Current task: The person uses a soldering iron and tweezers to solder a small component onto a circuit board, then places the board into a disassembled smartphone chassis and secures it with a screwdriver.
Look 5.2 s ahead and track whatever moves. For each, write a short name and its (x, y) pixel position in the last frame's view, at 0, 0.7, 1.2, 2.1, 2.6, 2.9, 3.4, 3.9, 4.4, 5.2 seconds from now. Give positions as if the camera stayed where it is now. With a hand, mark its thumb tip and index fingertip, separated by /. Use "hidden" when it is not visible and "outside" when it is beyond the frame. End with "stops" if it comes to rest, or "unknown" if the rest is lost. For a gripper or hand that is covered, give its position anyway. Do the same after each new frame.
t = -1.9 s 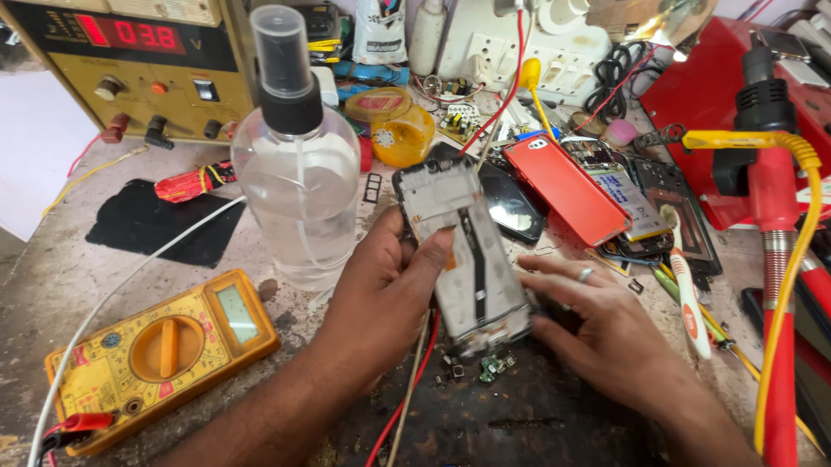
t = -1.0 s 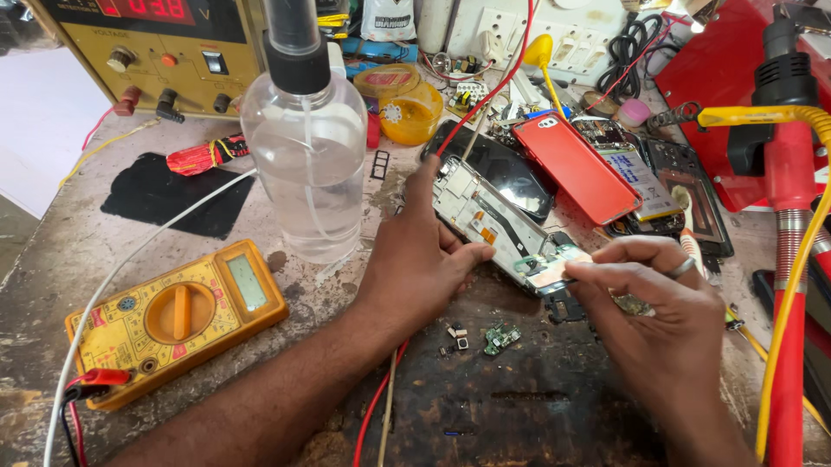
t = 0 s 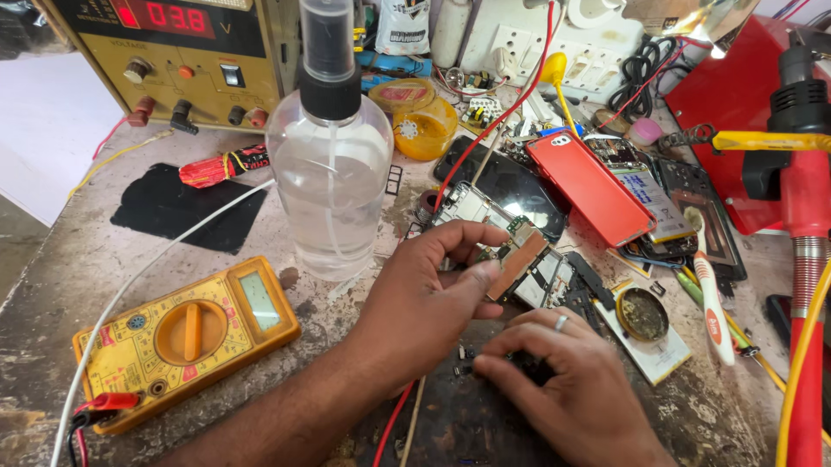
phone motherboard with copper foil: (514, 261) (529, 274) (525, 295) (523, 307) (526, 285) (531, 286) (537, 289) (532, 291) (535, 299) (520, 290)
square phone camera module: (469, 367) (510, 317) (543, 275) (535, 277) (541, 282) hidden hidden hidden hidden hidden
left hand: (495, 274)/(504, 243) (498, 278)/(515, 243) (514, 284)/(527, 250) (521, 296)/(538, 262) (529, 297)/(535, 263) (535, 296)/(537, 267) (536, 297)/(543, 268) (540, 300)/(550, 224) (553, 313)/(552, 234) (516, 284)/(506, 254)
right hand: (492, 367)/(502, 349) (585, 304)/(580, 276) (560, 290)/(562, 259) (558, 292)/(559, 269) (555, 302)/(565, 276) (562, 305)/(573, 276) (564, 311)/(577, 284) (566, 316)/(581, 291) (573, 321)/(590, 298) (557, 306)/(557, 281)

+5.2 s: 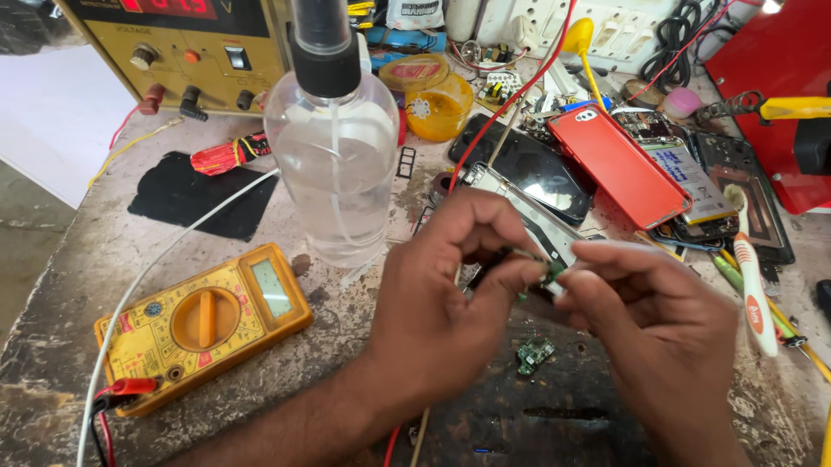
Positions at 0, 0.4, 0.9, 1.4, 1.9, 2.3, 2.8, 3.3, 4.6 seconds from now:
phone motherboard with copper foil: (535, 272) (511, 254) (524, 260) (533, 266) (527, 265) (542, 264) (551, 267) (551, 266) (493, 230)
square phone camera module: hidden (529, 226) (539, 229) (546, 238) (553, 246) (558, 253) (572, 254) (572, 262) hidden
tiny black phone component: hidden (481, 344) (556, 253) (548, 243) (544, 253) hidden hidden hidden hidden
left hand: (530, 266)/(519, 235) (508, 232)/(499, 207) (506, 252)/(508, 206) (525, 263)/(527, 214) (528, 264)/(523, 223) (538, 272)/(543, 235) (551, 282)/(561, 239) (550, 281)/(556, 248) (503, 212)/(507, 205)
right hand: (575, 289)/(575, 263) (500, 354)/(490, 330) (573, 270)/(574, 245) (562, 260)/(567, 234) (558, 268)/(567, 237) (571, 280)/(570, 244) (577, 276)/(585, 246) (578, 285)/(584, 258) (544, 302)/(537, 280)

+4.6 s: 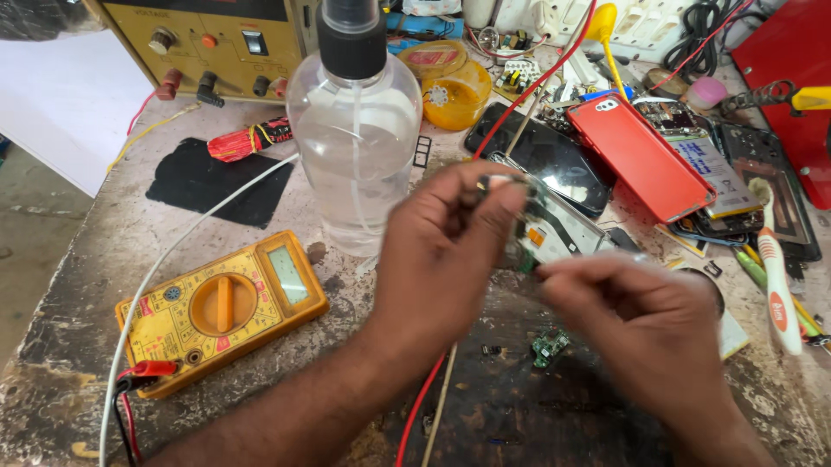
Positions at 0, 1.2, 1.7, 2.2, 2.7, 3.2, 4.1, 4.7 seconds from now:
open smartphone chassis: (551, 230) (551, 230) (551, 230) (551, 230) (551, 230) (551, 230) (551, 230) (573, 230)
phone motherboard with copper foil: (514, 215) (557, 243) (557, 239) (560, 237) (568, 258) (555, 244) (508, 208) (489, 193)
square phone camera module: hidden (575, 214) (580, 222) (582, 224) (600, 253) (579, 233) (521, 186) (458, 180)
left hand: (526, 198)/(529, 191) (553, 263)/(557, 197) (568, 271)/(566, 202) (564, 263)/(569, 200) (573, 278)/(591, 223) (562, 271)/(571, 212) (528, 223)/(512, 185) (499, 201)/(491, 158)
right hand: (561, 291)/(555, 269) (595, 273)/(595, 246) (593, 284)/(598, 256) (590, 289)/(595, 259) (606, 287)/(637, 271) (594, 279)/(610, 253) (629, 239)/(644, 201) (561, 284)/(604, 191)

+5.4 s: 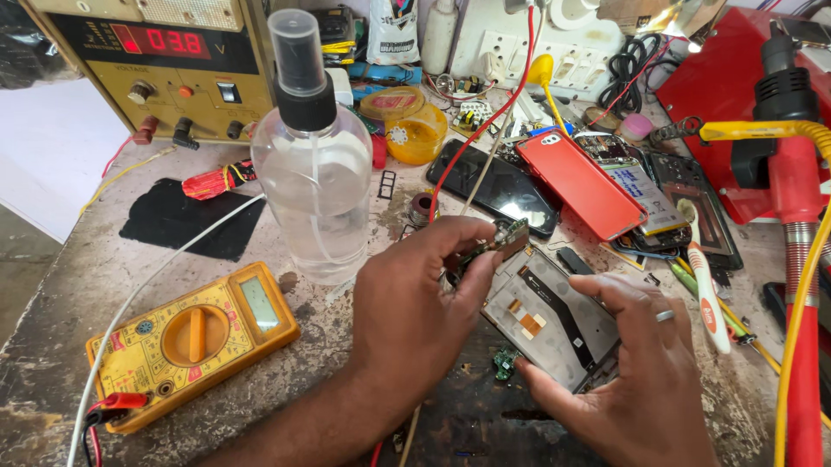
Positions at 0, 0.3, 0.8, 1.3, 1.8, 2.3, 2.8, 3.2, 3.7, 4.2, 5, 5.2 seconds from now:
open smartphone chassis: (549, 313) (551, 307) (555, 312) (559, 311) (560, 338) (577, 346) (579, 342) (567, 352) (558, 351) (553, 357) (539, 362) (532, 356)
phone motherboard with copper foil: (497, 244) (499, 242) (503, 254) (509, 255) (538, 264) (557, 288) (559, 288) (561, 299) (556, 296) (564, 311) (548, 309) (538, 303)
square phone camera module: hidden hidden hidden hidden (503, 252) (526, 273) (530, 276) (533, 285) (526, 279) (534, 290) (517, 295) (506, 285)
left hand: (495, 255)/(484, 226) (498, 255)/(480, 227) (500, 272)/(477, 235) (505, 263)/(469, 211) (508, 269)/(533, 269) (534, 301)/(562, 285) (536, 308)/(561, 284) (541, 312)/(566, 281) (530, 306)/(559, 290) (531, 313)/(557, 313) (548, 333)/(546, 316) (543, 322)/(536, 305)
right hand: (526, 369)/(581, 281) (531, 369)/(594, 285) (533, 368)/(598, 288) (530, 374)/(609, 291) (609, 306)/(613, 255) (627, 296)/(628, 271) (600, 324)/(606, 257) (597, 342)/(605, 268) (595, 346)/(601, 265) (602, 353)/(618, 284) (588, 350)/(597, 282) (612, 331)/(590, 278)

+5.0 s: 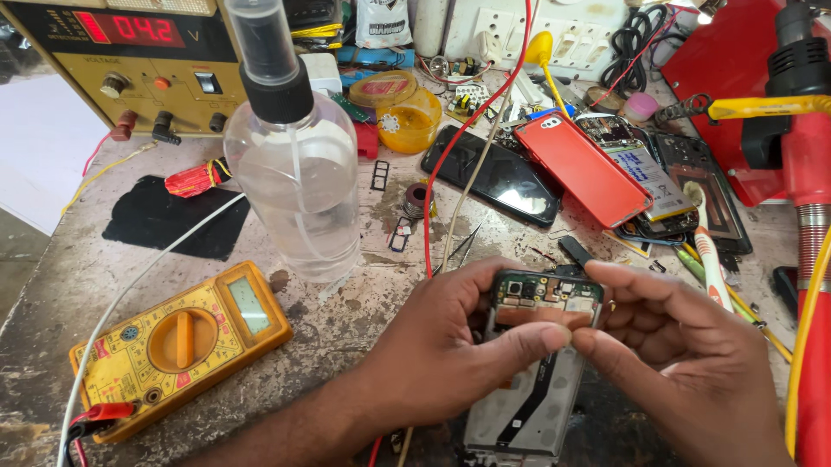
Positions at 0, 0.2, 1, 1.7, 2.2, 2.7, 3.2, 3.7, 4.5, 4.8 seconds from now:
open smartphone chassis: (534, 367) (523, 365) (534, 362) (548, 358) (536, 338) (540, 326) (565, 336) (550, 326) (542, 314) (533, 313)
phone motherboard with copper foil: (547, 302) (535, 297) (540, 292) (565, 311) (542, 272) (542, 262) (571, 276) (557, 265) (540, 234) (532, 237)
square phone camera module: (514, 288) (502, 279) (506, 276) (536, 310) (504, 264) (503, 257) (539, 276) (529, 256) (509, 223) (501, 225)
left hand: (546, 329)/(543, 310) (541, 317)/(534, 299) (533, 312)/(538, 284) (557, 345)/(567, 301) (522, 306)/(544, 277) (511, 293)/(541, 269) (530, 332)/(557, 234) (527, 332)/(528, 228) (520, 302)/(520, 197) (502, 291)/(517, 204)
right hand: (588, 343)/(598, 272) (613, 324)/(589, 269) (564, 345)/(590, 250) (585, 346)/(598, 273) (589, 315)/(581, 233) (558, 332)/(589, 202) (558, 322)/(607, 214) (544, 303)/(592, 206) (548, 263)/(565, 185) (530, 263)/(554, 192)

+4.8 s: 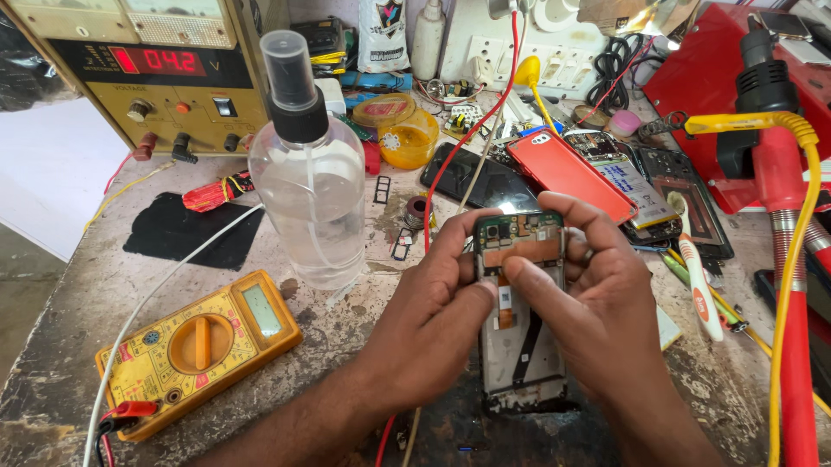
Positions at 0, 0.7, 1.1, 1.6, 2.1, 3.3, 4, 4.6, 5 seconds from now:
open smartphone chassis: (522, 313) (499, 329) (505, 343) (492, 321) (475, 289) (460, 271) (462, 279) stops
phone motherboard with copper foil: (519, 243) (507, 250) (502, 257) (490, 249) (460, 220) (433, 219) (432, 227) stops
small green charging board: hidden hidden hidden hidden hidden (541, 340) (498, 345) (493, 353) (497, 357)
square phone camera module: (491, 232) (480, 231) (487, 238) (476, 234) (435, 206) (409, 220) (406, 230) stops
round metal flux tin: hidden hidden hidden hidden (629, 298) (645, 287) stops
flat white phone battery: (663, 327) hidden hidden hidden (649, 319) (619, 308) stops
left hand: (493, 291)/(505, 213) (492, 296)/(479, 200) (492, 308)/(464, 207) (480, 301)/(459, 203) (462, 259)/(440, 191) (450, 264)/(410, 206) (449, 267)/(408, 213) stops
right hand: (518, 267)/(539, 202) (524, 294)/(528, 263) (514, 299)/(516, 275) (523, 300)/(503, 276) (602, 315)/(629, 267) (562, 343)/(559, 325) (518, 345)/(524, 324) (508, 378)/(509, 336) (536, 371)/(513, 344)

